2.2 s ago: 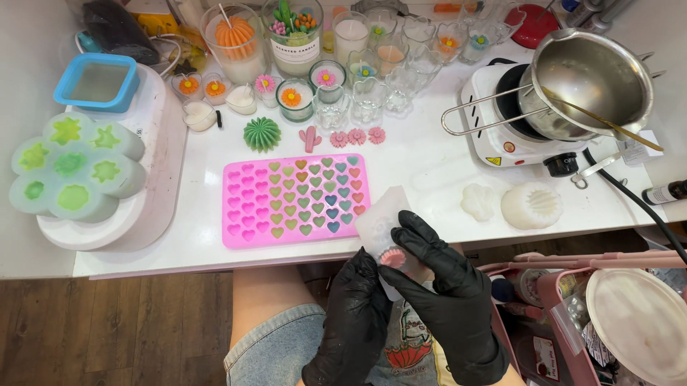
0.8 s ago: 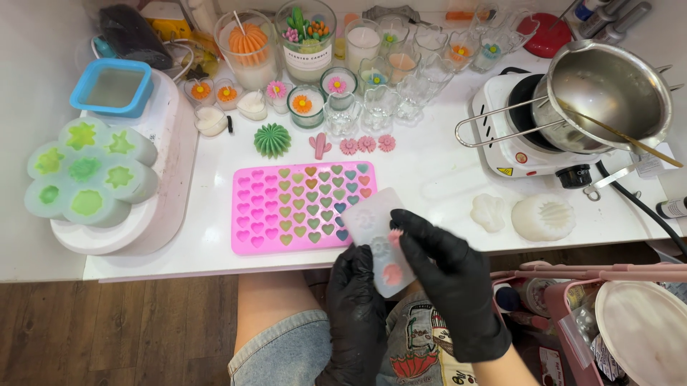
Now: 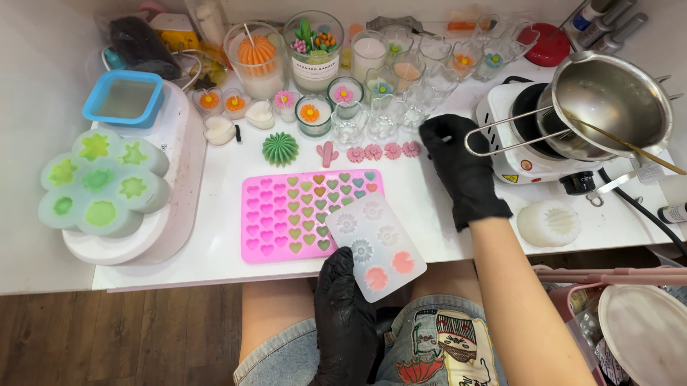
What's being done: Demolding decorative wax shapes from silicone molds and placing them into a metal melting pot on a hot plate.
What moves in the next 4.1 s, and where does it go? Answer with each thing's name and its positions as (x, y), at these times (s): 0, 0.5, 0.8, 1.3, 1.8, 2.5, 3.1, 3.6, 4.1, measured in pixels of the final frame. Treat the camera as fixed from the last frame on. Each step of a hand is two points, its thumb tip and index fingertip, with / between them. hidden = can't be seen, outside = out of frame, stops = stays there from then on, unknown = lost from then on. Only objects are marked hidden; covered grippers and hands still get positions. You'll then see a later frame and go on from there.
translucent silicone flower mold: (376, 246) (378, 246) (384, 244) (366, 238) (351, 237) (364, 234) (374, 248) (369, 250) (352, 231)
pink wax flower: (404, 262) (415, 258) (425, 259) (420, 242) (437, 141) (434, 151) stops
pink wax flower: (377, 279) (396, 282) (412, 294) (389, 275) (370, 269) (380, 270) (423, 276) (412, 249) (450, 139)
left hand: (338, 265)/(348, 246) (380, 273)/(356, 245) (400, 284)/(370, 251) (378, 271)/(353, 246) (359, 263)/(337, 245) (358, 267)/(351, 242) (392, 289)/(381, 262) (390, 283)/(366, 256) (368, 257)/(353, 238)
right hand: (423, 135)/(425, 132) (421, 293)/(431, 244) (417, 279)/(422, 240) (428, 246)/(421, 230) (442, 136)/(440, 136) (419, 238)/(425, 219) (411, 299)/(424, 243) (425, 249)/(419, 225) (457, 133)/(455, 128)

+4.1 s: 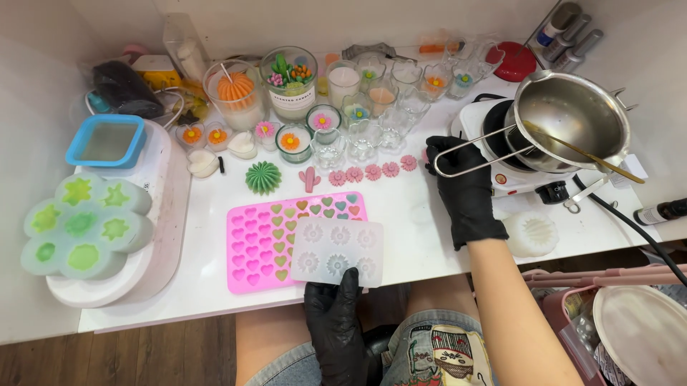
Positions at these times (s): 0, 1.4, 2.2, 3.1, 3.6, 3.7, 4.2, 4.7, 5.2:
translucent silicone flower mold: (337, 252) (454, 258) (388, 283) stops
pink silicone heart mold: (297, 240) (297, 240) (304, 255) (296, 255) (296, 252) (297, 249) stops
small pink wax heart: hidden hidden hidden (362, 279) (366, 277) (367, 275) (387, 199) stops
small pink wax heart: (364, 237) (364, 237) (365, 249) (359, 252) (358, 249) (358, 249) (358, 246) (360, 244) (360, 240)
small pink wax heart: (361, 225) (361, 225) (362, 237) (357, 241) (356, 240) (357, 238) (357, 233) (358, 232) (358, 228)
small pink wax heart: (354, 210) (354, 210) (359, 226) (353, 230) (354, 230) (355, 228) (354, 223) stops
left hand: (352, 276)/(339, 259) (431, 256)/(402, 219) (351, 314)/(361, 292) (349, 285)/(348, 284) (351, 285)/(352, 283) (352, 285)/(353, 283) (352, 283)/(351, 282) (354, 284)/(353, 282) (349, 288)/(355, 278)
right hand: (431, 151)/(429, 146) (509, 288)/(502, 260) (382, 293)/(368, 269) (364, 296)/(363, 265) (364, 292)/(358, 258) (364, 290)/(358, 258) (383, 212)/(386, 192) (399, 206)/(403, 192) (373, 261)/(375, 267)

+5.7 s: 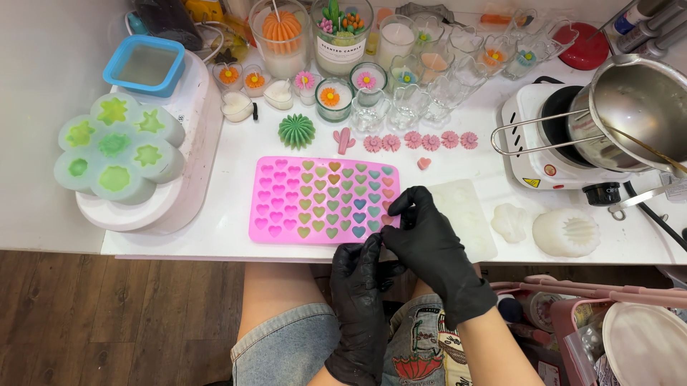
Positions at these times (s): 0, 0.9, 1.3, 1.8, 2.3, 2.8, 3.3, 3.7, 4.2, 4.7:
pink silicone heart mold: (324, 200) (322, 203) (323, 201) (326, 201) (328, 199) (319, 201) (315, 219) (314, 215) (309, 220) (306, 222)
small pink wax heart: (388, 220) (397, 216) (401, 214) (443, 161) stops
small pink wax heart: (388, 206) hidden hidden (390, 210) (391, 208) (377, 221) (373, 241) (369, 259) (374, 252) (371, 258)
small pink wax heart: (388, 193) hidden hidden (390, 197) (391, 197) (383, 209) hidden hidden hidden hidden
small pink wax heart: (388, 181) (384, 182) (384, 187) (389, 184) (391, 185) (387, 199) hidden hidden hidden hidden
left hand: (371, 252)/(375, 245) (381, 237)/(373, 230) (382, 236)/(377, 220) (382, 245)/(378, 242) (381, 249)/(383, 235) (346, 254)/(359, 238) (354, 281)/(355, 260) (357, 273)/(367, 254) (363, 270)/(370, 250) (362, 273)/(360, 253)
right hand: (382, 231)/(395, 212) (392, 232)/(383, 200) (396, 220)/(383, 202) (429, 172)/(437, 149) (416, 234)/(391, 218) (413, 214)/(405, 201) (371, 269)/(364, 246) (362, 274)/(358, 238) (370, 264)/(365, 237) (366, 271)/(359, 249)

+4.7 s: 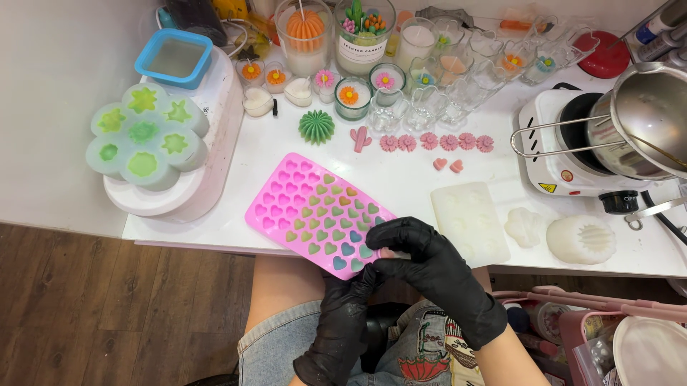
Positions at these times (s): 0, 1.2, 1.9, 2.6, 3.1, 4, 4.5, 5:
pink silicone heart mold: (322, 216) (323, 212) (313, 215) (306, 218) (308, 215) (309, 216) (301, 223) (301, 225)
small pink wax heart: (386, 253) hidden (491, 171) stops
small pink wax heart: hidden (371, 249) (363, 257) (373, 250) (388, 226) (413, 184) stops
small pink wax heart: hidden (381, 239) (373, 248) hidden hidden (364, 252) (368, 250) (372, 248)
left hand: (376, 269)/(373, 249) (360, 262)/(349, 245) (347, 264)/(340, 248) (348, 265)/(350, 247) (352, 260)/(353, 243) (345, 266)/(335, 249) (350, 267)/(350, 247) (350, 269)/(347, 249)
right hand: (380, 266)/(374, 244) (485, 164)/(487, 149) (384, 251)/(382, 233) (363, 269)/(360, 236) (374, 251)/(368, 229) (390, 221)/(389, 190) (369, 269)/(361, 240) (367, 269)/(366, 232)

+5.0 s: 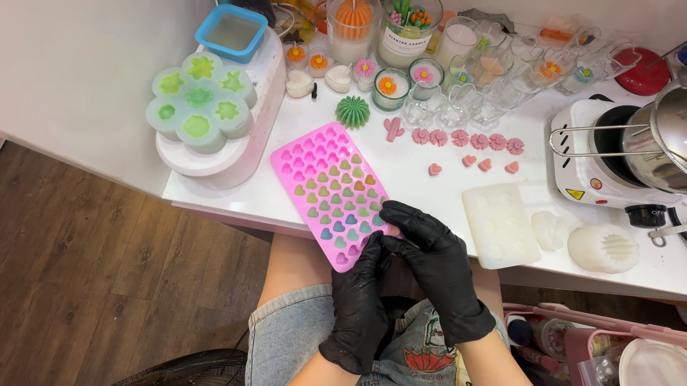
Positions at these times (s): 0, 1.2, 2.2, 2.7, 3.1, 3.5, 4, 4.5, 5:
pink silicone heart mold: (333, 195) (342, 197) (350, 193) stops
steel melting pot: (666, 139) (666, 139) (666, 139) (666, 139) outside (650, 178) (502, 195) (454, 211) (373, 188)
long gold spoon: outside outside outside outside outside (683, 195) (525, 209) (521, 209) (569, 166)
small pink wax heart: (393, 229) (444, 161) (485, 166) stops
left hand: (373, 243)/(371, 226) (389, 235)/(382, 228) (413, 286)/(418, 268) (618, 190)/(629, 130) (635, 170)/(633, 155) (556, 199)/(559, 179) (428, 238)/(431, 202) (391, 246)/(391, 214) (320, 242)/(312, 208)
right hand: (389, 245)/(391, 210) (444, 172)/(448, 153) (556, 254)/(562, 234) outside outside (680, 292)/outside (551, 294)/(562, 266) (617, 224)/(604, 215) (559, 213)/(573, 196)

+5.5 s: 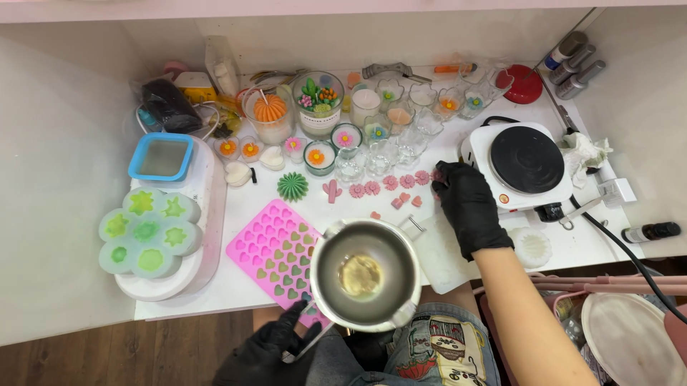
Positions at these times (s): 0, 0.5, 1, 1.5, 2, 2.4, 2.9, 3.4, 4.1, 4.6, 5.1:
steel melting pot: (321, 260) (331, 275) (342, 292) (296, 296) (265, 267) (235, 248) (356, 266) (368, 273) (360, 275) stops
pink wax cactus: (333, 191) (333, 191) (333, 191) (340, 209) (348, 226) (350, 224) (368, 245) (354, 266) (346, 267) stops
pink wax flower: (407, 181) (407, 181) (407, 181) (407, 181) (407, 181) (407, 181) (407, 181) (407, 181) (399, 184) (393, 186) hidden
pink wax flower: (422, 177) (422, 177) (422, 177) (422, 177) (422, 177) (422, 177) (422, 177) (422, 177) (410, 182) (403, 184) hidden
pink wax flower: (436, 176) (419, 199) (338, 292) (297, 299) (272, 269) (247, 248) (352, 269) (364, 275) (357, 278) stops
right hand: (437, 182)/(439, 165) (424, 209)/(424, 200) (343, 252)/(330, 239) (331, 207)/(325, 194) (357, 232)/(346, 218) (364, 229)/(353, 211) (386, 251)/(370, 229) (432, 194)/(428, 170) (381, 186)/(391, 172) (383, 193)/(391, 179) (393, 196)/(397, 192)

